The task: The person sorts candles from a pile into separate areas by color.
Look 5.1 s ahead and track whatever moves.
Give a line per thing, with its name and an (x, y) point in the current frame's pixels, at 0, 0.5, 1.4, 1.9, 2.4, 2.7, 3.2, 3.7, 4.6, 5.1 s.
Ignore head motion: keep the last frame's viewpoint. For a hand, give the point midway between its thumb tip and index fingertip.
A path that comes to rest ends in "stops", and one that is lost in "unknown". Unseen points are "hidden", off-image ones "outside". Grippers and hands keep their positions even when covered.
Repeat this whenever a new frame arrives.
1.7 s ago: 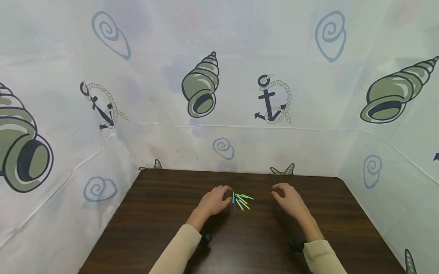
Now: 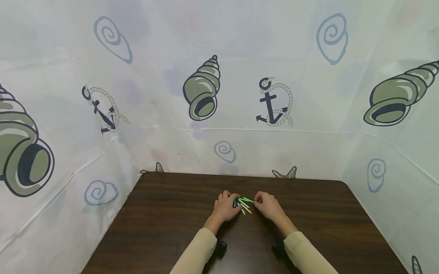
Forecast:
green candle: (248, 200) (248, 200) (253, 200) (258, 202) (267, 202) (270, 203) (271, 203) (271, 204) stops
right hand: (249, 203) (248, 202) (252, 203) (258, 205) (266, 205) (270, 206) (271, 207) (270, 207) (269, 204) (257, 202)

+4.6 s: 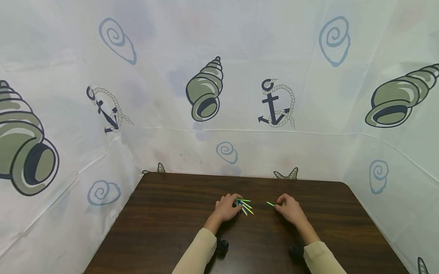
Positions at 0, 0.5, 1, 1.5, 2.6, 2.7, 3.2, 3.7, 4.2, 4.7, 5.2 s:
green candle: (246, 200) (246, 200) (246, 200) (246, 200) (245, 200) (245, 200) (248, 199) (255, 199) (261, 199) (269, 201) (273, 203)
right hand: (271, 204) (259, 202) (246, 202) (242, 200) (244, 201) (244, 201) (248, 201) (255, 201) (263, 201) (270, 203) (274, 205)

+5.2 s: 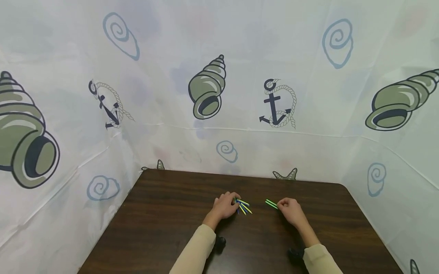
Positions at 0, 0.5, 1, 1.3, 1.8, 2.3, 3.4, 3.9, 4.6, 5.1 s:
right hand: (272, 205) (272, 205) (272, 206) (272, 205) (264, 201) (248, 201) (241, 204) (242, 204) (244, 204) (250, 205)

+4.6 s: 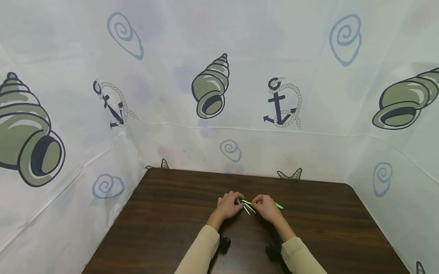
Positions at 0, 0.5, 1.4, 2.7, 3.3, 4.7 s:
yellow candle: (248, 202) (254, 203) (269, 202) (292, 215) stops
right hand: (247, 204) (253, 205) (268, 205) (291, 219) (294, 220) (295, 216)

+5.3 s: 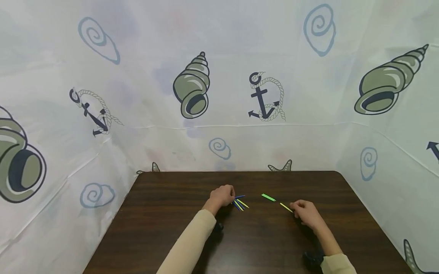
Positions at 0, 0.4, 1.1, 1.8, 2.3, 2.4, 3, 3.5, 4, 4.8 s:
yellow candle: (243, 203) (243, 203) (243, 203) (242, 202) (241, 203) (242, 203) (245, 202) (254, 201) (261, 198) (277, 197)
left hand: (228, 197) (229, 197) (231, 192) (230, 191) (231, 188) (232, 186) (233, 194) (234, 205) (236, 204) (235, 200)
right hand: (284, 206) (267, 200) (243, 203) (241, 204) (240, 206) (240, 206) (245, 205) (254, 205) (260, 203) (275, 202)

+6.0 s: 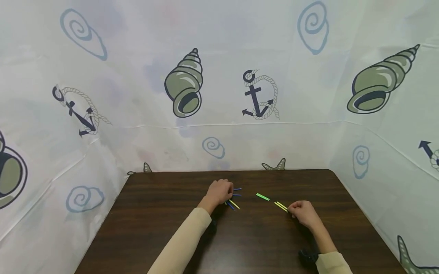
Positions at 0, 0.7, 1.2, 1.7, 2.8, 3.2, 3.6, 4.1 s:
left hand: (226, 194) (225, 191) (225, 190) (227, 190) (228, 201) stops
right hand: (283, 209) (283, 209) (283, 206) (283, 206) (282, 205) (272, 202) (257, 203) (238, 206)

